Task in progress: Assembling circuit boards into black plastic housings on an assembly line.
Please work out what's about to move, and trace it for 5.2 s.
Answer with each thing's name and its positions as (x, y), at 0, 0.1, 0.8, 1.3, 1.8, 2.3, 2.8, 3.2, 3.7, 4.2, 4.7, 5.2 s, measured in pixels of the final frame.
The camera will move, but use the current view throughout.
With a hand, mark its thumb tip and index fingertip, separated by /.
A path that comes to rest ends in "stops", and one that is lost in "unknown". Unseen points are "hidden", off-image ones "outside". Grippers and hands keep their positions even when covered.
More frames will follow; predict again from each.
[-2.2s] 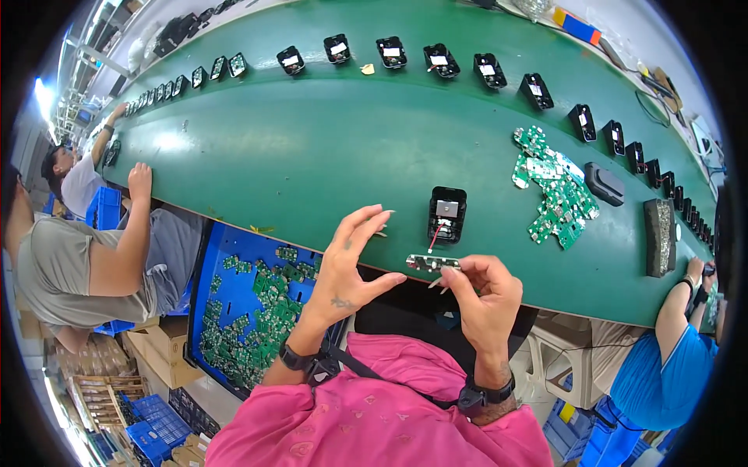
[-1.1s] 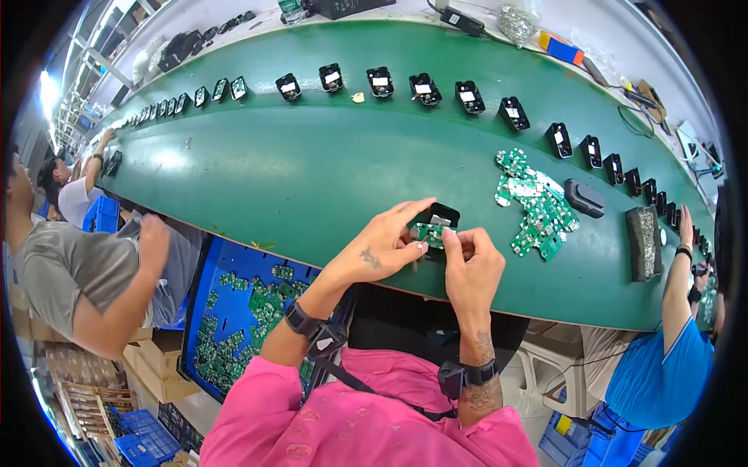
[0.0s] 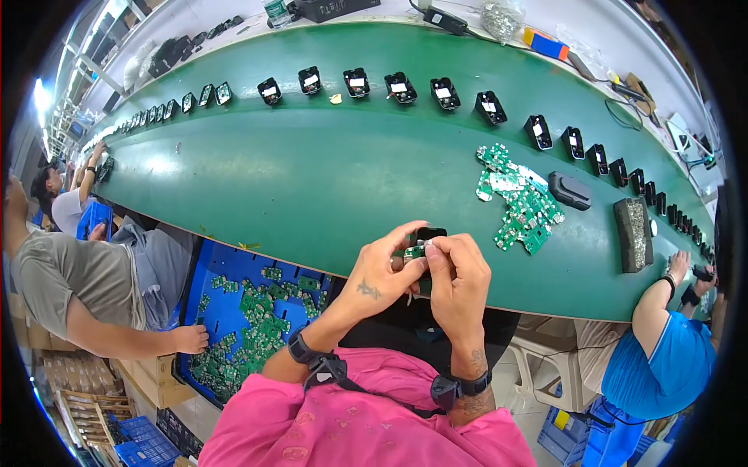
black plastic housing: (429, 248) (424, 243) (434, 247) (438, 253) (436, 251) (439, 252) (441, 256) (435, 255) (437, 275) (443, 281) (459, 295) (468, 281)
green circuit board: (418, 251) (419, 250) (417, 276) (424, 282) (430, 275) (431, 277) (431, 282) (429, 282) (431, 292) (448, 296) (458, 311) (467, 299)
left hand: (424, 262)/(425, 228) (418, 261)/(415, 220) (414, 269)/(426, 222) (414, 279)/(434, 230) (420, 277)/(434, 221) (424, 279)/(433, 218) (423, 280)/(440, 228) (420, 280)/(435, 232) (433, 306)/(438, 248) (444, 302)/(449, 248) (448, 301)/(470, 263) (440, 296)/(467, 259)
right hand: (433, 248)/(435, 246) (437, 251)/(439, 251) (438, 275)/(440, 272) (442, 283)/(443, 278) (444, 279)/(445, 280) (446, 281)/(450, 284) (447, 281)/(451, 284) (440, 280)/(443, 279) (452, 283)/(460, 291) (471, 284)/(465, 290) (475, 301)/(468, 317) (465, 290)/(470, 301)

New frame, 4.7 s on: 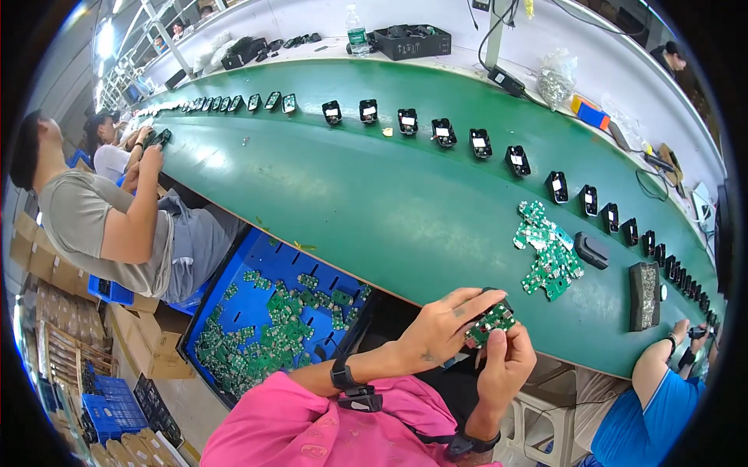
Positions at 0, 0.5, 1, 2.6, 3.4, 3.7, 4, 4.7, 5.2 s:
black plastic housing: (491, 313) (496, 304) (495, 296) (299, 110) stops
green circuit board: (490, 325) (491, 318) (492, 302) (298, 110) (302, 104) stops
black plastic housing: (332, 113) (332, 113) (332, 113) (332, 113) (416, 222) (464, 273) (470, 267) (470, 267) (478, 263)
green circuit board: hidden hidden hidden hidden hidden hidden (538, 238) (460, 289) (470, 272)
left hand: (475, 325)/(500, 292) (469, 319)/(498, 289) (478, 302)/(490, 279) (292, 109)/(289, 112) (403, 244)/(420, 196) (455, 303)/(477, 250) (430, 301)/(429, 248) (420, 301)/(420, 265) (461, 278)/(480, 249)
right hand: (499, 326)/(490, 341) (491, 317)/(494, 328) (493, 304)/(496, 309) (455, 299)/(462, 293) (545, 251)/(557, 245) (526, 226)/(539, 218) (524, 245)/(538, 235) (463, 306)/(478, 291) (469, 289)/(486, 277)

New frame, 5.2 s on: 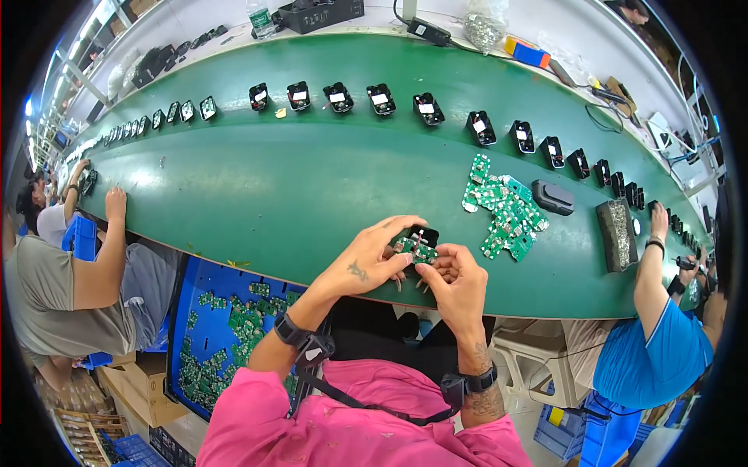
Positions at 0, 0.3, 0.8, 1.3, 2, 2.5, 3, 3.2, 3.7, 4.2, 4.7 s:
black plastic housing: (421, 241) (420, 238) (425, 240) (432, 244) (447, 239) (463, 242) (487, 248) (491, 252) (494, 260) (485, 258) (482, 283)
green circuit board: (416, 249) (415, 248) (424, 255) (431, 262) (443, 258) (456, 260) (475, 268) (478, 271) (476, 278) (481, 273) (475, 294)
left hand: (407, 258)/(423, 222) (411, 257)/(416, 219) (415, 268)/(410, 226) (418, 271)/(422, 229) (430, 267)/(440, 226) (446, 271)/(466, 228) (460, 274)/(483, 234) (463, 276)/(488, 239) (464, 283)/(493, 249) (462, 284)/(487, 248) (470, 311)/(477, 262)
right hand: (419, 267)/(436, 249) (426, 259)/(437, 244) (431, 271)/(432, 273) (438, 272)/(441, 270) (449, 271)/(452, 270) (456, 276)/(458, 274) (478, 280)/(480, 277) (482, 282)/(484, 280) (483, 289)/(485, 287) (476, 285)/(479, 282) (494, 290)/(489, 300)

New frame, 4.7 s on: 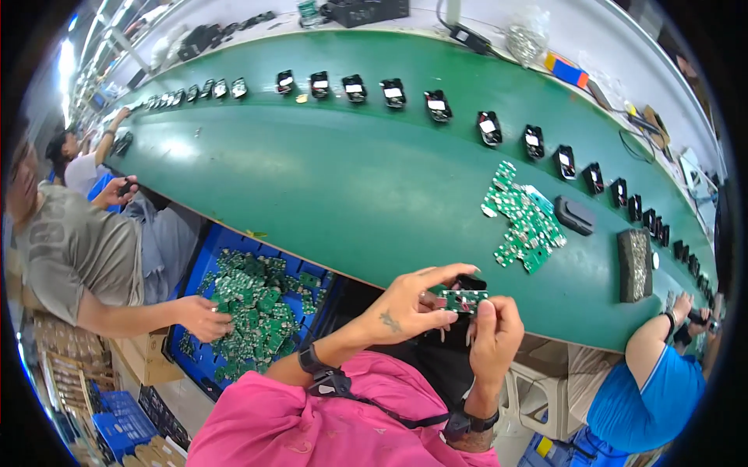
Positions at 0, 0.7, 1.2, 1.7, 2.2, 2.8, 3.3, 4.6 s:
black plastic housing: (469, 290) (449, 305) (478, 286) (484, 290) (492, 289) (488, 286) (483, 279) (486, 275)
green circuit board: (463, 301) (461, 312) (480, 311) (493, 313) (477, 317) (485, 299) (480, 285) (481, 276)
left hand: (454, 318)/(470, 268) (464, 317)/(484, 278) (452, 314)/(468, 275) (453, 321)/(480, 281) (458, 318)/(491, 283) (452, 309)/(481, 275) (460, 296)/(474, 263) (461, 295)/(474, 267)
right hand: (485, 300)/(479, 310) (498, 303)/(488, 317) (482, 315)/(473, 329) (497, 315)/(484, 328) (474, 323)/(474, 335) (483, 305)/(488, 320) (476, 297)/(482, 309) (480, 293)/(487, 267)

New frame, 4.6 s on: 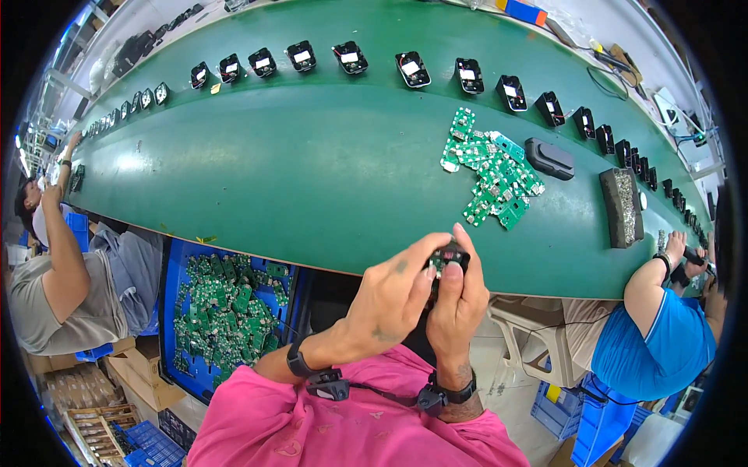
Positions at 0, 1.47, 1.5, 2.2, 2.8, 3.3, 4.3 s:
black plastic housing: (449, 262) (182, 92) (179, 93) (176, 88) (171, 79) stops
green circuit board: (442, 264) (182, 92) (179, 92) (176, 87) (171, 78) stops
black plastic housing: (230, 68) (230, 68) (230, 68) (211, 72) (380, 193) stops
green circuit board: hidden hidden hidden hidden (493, 153) (379, 255) (399, 227)
left hand: (429, 269)/(441, 235) (179, 93)/(177, 91) (176, 94)/(175, 91) (220, 90)/(207, 66) (390, 237)/(369, 175) (364, 241)/(363, 239) (359, 219)/(359, 211)
right hand: (453, 263)/(457, 230) (421, 256)/(424, 250) (417, 255)/(421, 248) (460, 230)/(464, 229) (480, 160)/(501, 144) (402, 254)/(406, 246) (418, 212)/(426, 226)

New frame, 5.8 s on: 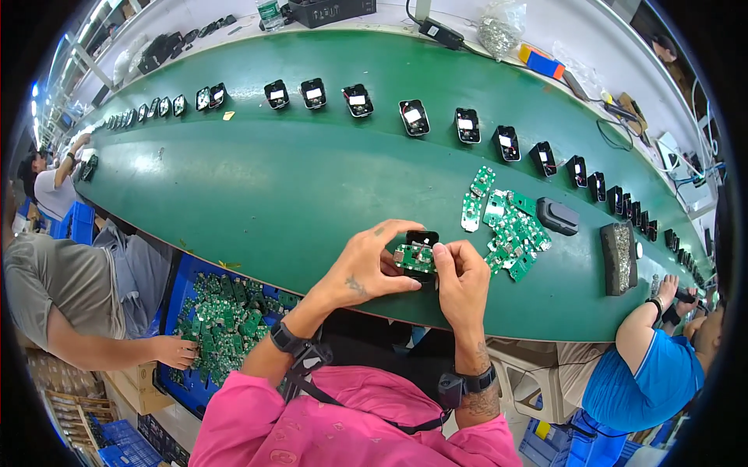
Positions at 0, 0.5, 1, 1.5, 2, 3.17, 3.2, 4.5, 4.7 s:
black plastic housing: (421, 249) (425, 264) (430, 281) (443, 285) (463, 298) (471, 287) (470, 287) (450, 332) (460, 345)
green circuit board: (416, 258) (417, 272) (419, 277) (431, 286) (433, 304) hidden hidden (466, 301) (467, 319)
left hand: (415, 286)/(422, 233) (418, 282)/(428, 238) (422, 284)/(431, 249) (427, 295)/(437, 251) (435, 311)/(452, 258) (430, 305)/(462, 255) (431, 306)/(463, 256) (453, 320)/(473, 261) (459, 324)/(484, 270)
right hand: (437, 248)/(440, 261) (438, 261)/(445, 267) (444, 275)/(450, 272) (428, 299)/(435, 295) (444, 303)/(448, 296) (460, 307)/(461, 305) (460, 307)/(461, 305) (488, 292)/(483, 307) (492, 297)/(486, 306)

